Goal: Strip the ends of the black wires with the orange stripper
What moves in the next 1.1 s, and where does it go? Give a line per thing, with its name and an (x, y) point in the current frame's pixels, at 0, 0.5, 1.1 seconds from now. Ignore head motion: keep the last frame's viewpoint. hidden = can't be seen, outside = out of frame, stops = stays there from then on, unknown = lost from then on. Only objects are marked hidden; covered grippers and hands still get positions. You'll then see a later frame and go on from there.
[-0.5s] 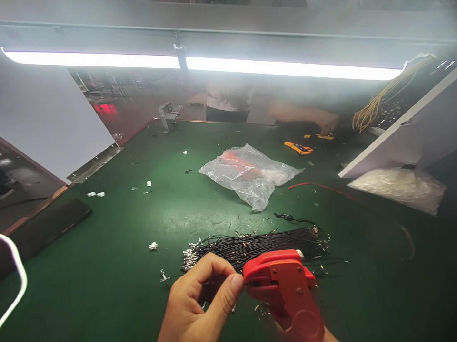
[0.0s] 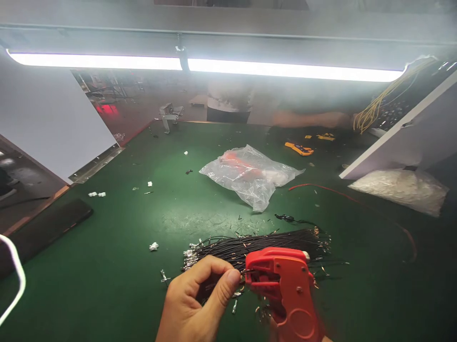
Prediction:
orange and red wire stripper: (304, 284) (312, 272) (308, 266)

